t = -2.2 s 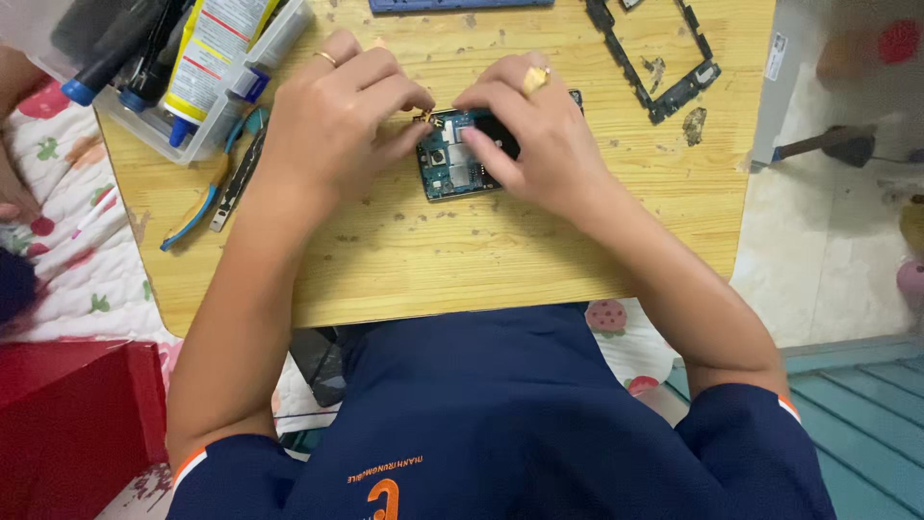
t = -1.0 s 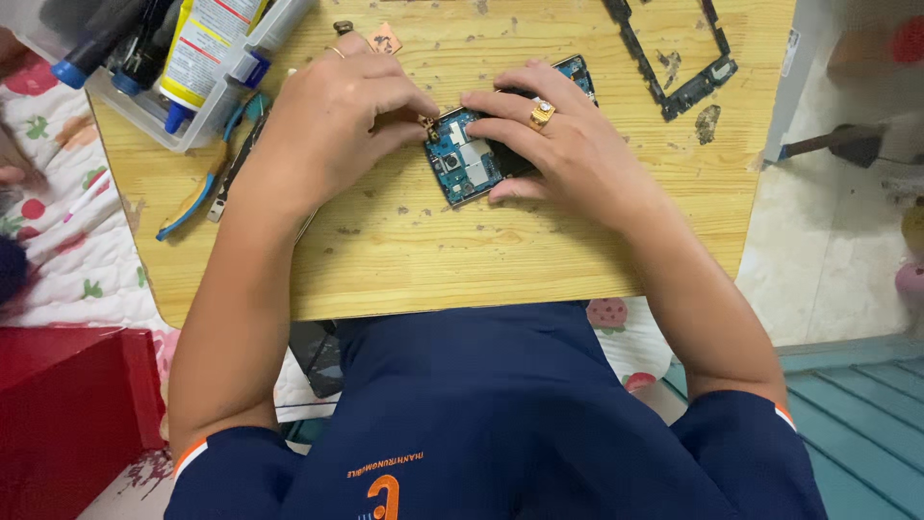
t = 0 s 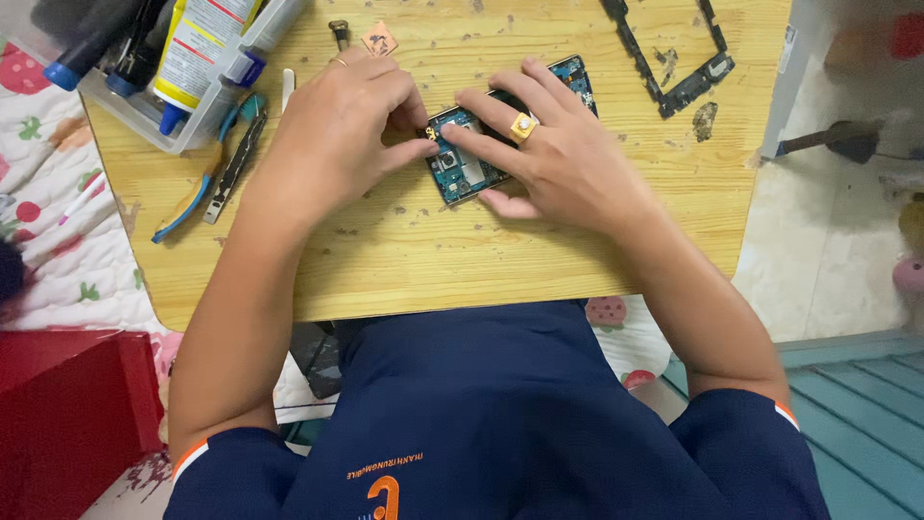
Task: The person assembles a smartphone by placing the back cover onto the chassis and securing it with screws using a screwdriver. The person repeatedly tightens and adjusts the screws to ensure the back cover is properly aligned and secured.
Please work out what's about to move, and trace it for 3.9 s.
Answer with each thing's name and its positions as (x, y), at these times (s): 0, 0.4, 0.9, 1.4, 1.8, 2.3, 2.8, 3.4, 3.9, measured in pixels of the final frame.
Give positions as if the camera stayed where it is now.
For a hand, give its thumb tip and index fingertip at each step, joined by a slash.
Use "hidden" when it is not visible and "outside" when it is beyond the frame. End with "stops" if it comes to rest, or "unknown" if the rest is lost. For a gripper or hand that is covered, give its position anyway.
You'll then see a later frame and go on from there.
left hand: (431, 148)/(411, 125) (424, 128)/(414, 124) (421, 128)/(414, 126) (415, 126)/(408, 120) (414, 121)/(416, 123) (303, 22)/(324, 10) (369, 46)/(371, 50) (388, 63)/(386, 65) (435, 143)/(423, 141)
right hand: (477, 188)/(449, 132) (476, 189)/(444, 130) (478, 190)/(452, 126) (476, 189)/(452, 130) (478, 190)/(449, 127) (474, 189)/(446, 127) (469, 190)/(444, 123) (467, 176)/(458, 135) (467, 163)/(462, 140)

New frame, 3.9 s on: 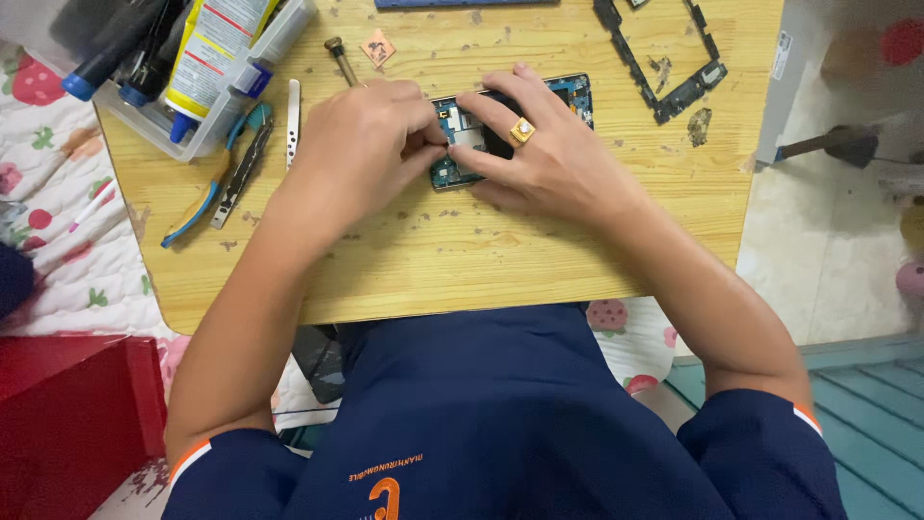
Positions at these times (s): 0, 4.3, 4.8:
bronze precision screwdriver: (345, 66) hidden (443, 18)
right hand: (468, 168)/(462, 146) (587, 48)/(573, 35) (534, 78)/(543, 49)

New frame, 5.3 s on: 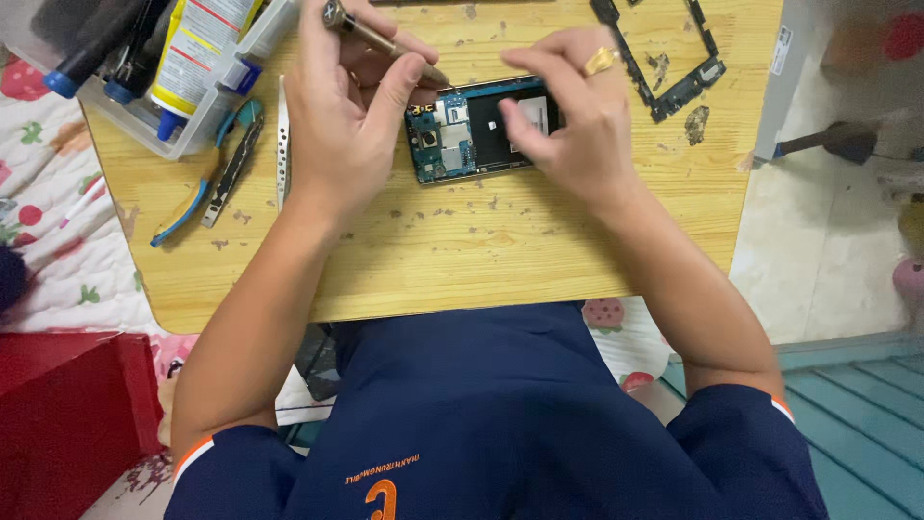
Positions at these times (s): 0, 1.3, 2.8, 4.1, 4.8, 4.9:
opened smartphone chassis: (489, 130) (489, 130) (489, 130) (486, 152) (485, 138) (485, 138)
black plastic phone back frame: (657, 43) (664, 45) (533, 168) (481, 152) (477, 142) (481, 128)
bronze precision screwdriver: (387, 48) (374, 45) (359, 71) (364, 71) (369, 65) (362, 61)
left hand: (417, 52)/(381, 33) (386, 40)/(359, 31) (338, 17)/(335, 22) (342, 17)/(336, 20) (346, 17)/(339, 22) (328, 14)/(322, 14)
right hand: (514, 91)/(510, 59) (637, 69)/(709, 3) (568, 198)/(604, 140) (514, 191)/(542, 127) (512, 179)/(546, 109) (520, 170)/(559, 99)

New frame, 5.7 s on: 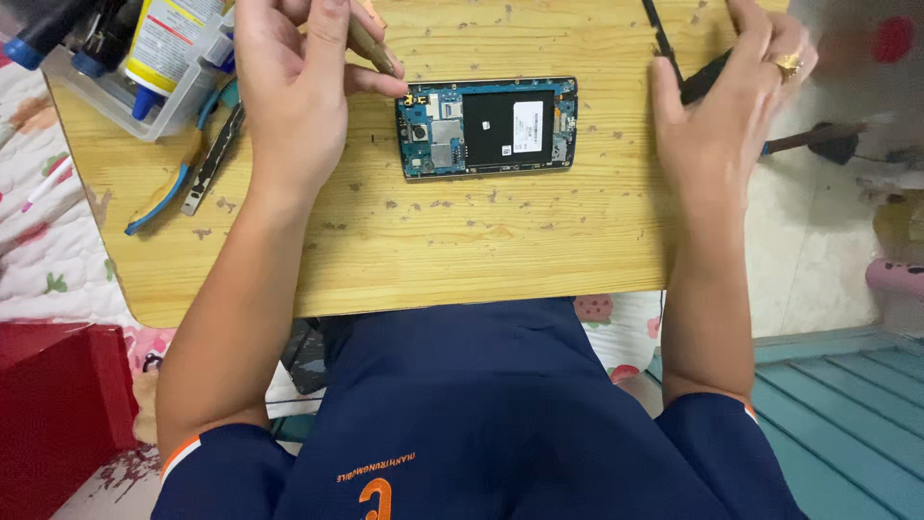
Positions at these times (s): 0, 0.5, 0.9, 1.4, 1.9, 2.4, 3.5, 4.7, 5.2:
bronze precision screwdriver: (362, 40) (368, 43) (371, 45) (382, 49) (397, 51) (437, 58) (470, 68) stops
left hand: outside outside outside (371, 12)/(353, 6) (404, 28)/(368, 5) (460, 63)/(393, 0) (492, 77)/(433, 32) (488, 81)/(438, 28) (492, 86)/(444, 32)
right hand: (666, 60)/(734, 2) (523, 179)/(573, 56) (535, 181)/(573, 90) (509, 164)/(529, 98) (508, 167)/(533, 100) (560, 88)/(568, 68) (509, 120)/(524, 116) (500, 126)/(512, 122) (503, 122)/(515, 122)

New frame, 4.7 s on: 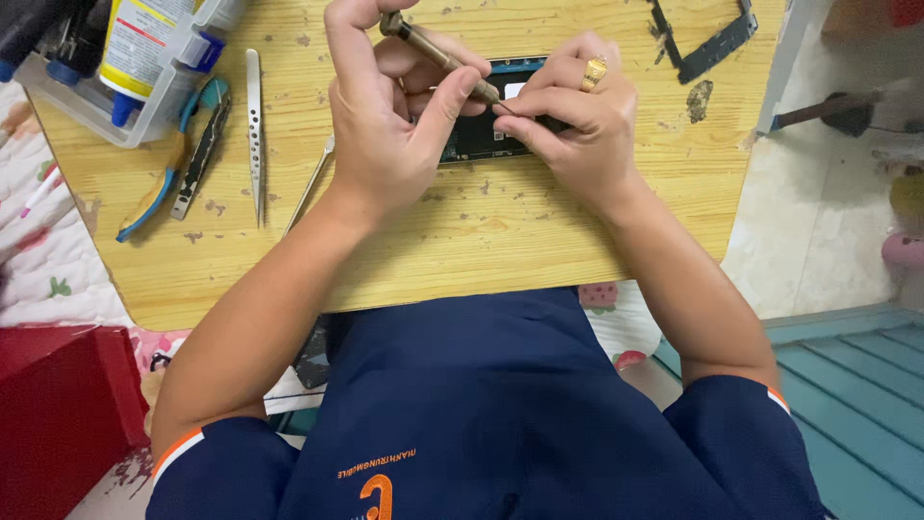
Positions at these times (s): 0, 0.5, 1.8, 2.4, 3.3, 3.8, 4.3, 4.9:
opened smartphone chassis: (476, 120) (476, 120) (476, 120) (476, 120) (480, 104) (487, 82) (487, 78) (486, 73)
bronze precision screwdriver: (448, 64) (448, 65) (444, 65) (443, 66) (434, 74) (463, 89) (474, 100) hidden
left hand: (470, 71)/(413, 17) (474, 76)/(420, 21) (467, 74)/(414, 21) (470, 76)/(413, 23) (455, 93)/(415, 39) (475, 103)/(458, 62) (483, 115)/(474, 81) (489, 107)/(526, 110)
right hand: (489, 116)/(502, 111) (492, 111)/(505, 111) (490, 119)/(494, 109) (490, 121)/(497, 115) (471, 165)/(492, 45) (475, 138)/(503, 22) (477, 135)/(502, 24) (480, 110)/(502, 25)

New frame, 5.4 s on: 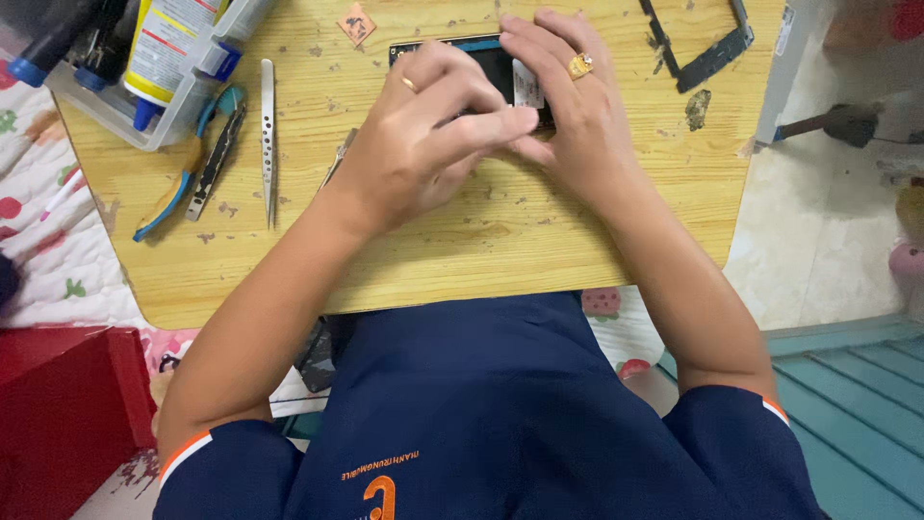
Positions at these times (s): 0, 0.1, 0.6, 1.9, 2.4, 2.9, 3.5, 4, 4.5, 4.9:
opened smartphone chassis: (489, 79) (484, 81) (491, 80) (485, 90) (481, 89) (480, 93) stops
bronze precision screwdriver: hidden hidden hidden hidden hidden hidden (457, 57) (458, 59) (468, 67) (377, 6)
left hand: (493, 115)/(528, 114) (506, 127)/(529, 117) (495, 117)/(532, 113) (463, 79)/(447, 21) unknown
right hand: (483, 123)/(505, 41) (485, 116)/(503, 43) (481, 127)/(504, 48) (474, 138)/(503, 47) (474, 136)/(502, 48) (479, 142)/(502, 50) (493, 110)/(514, 106) (503, 101)/(519, 109) (504, 102)/(520, 110) (494, 158)/(555, 23)

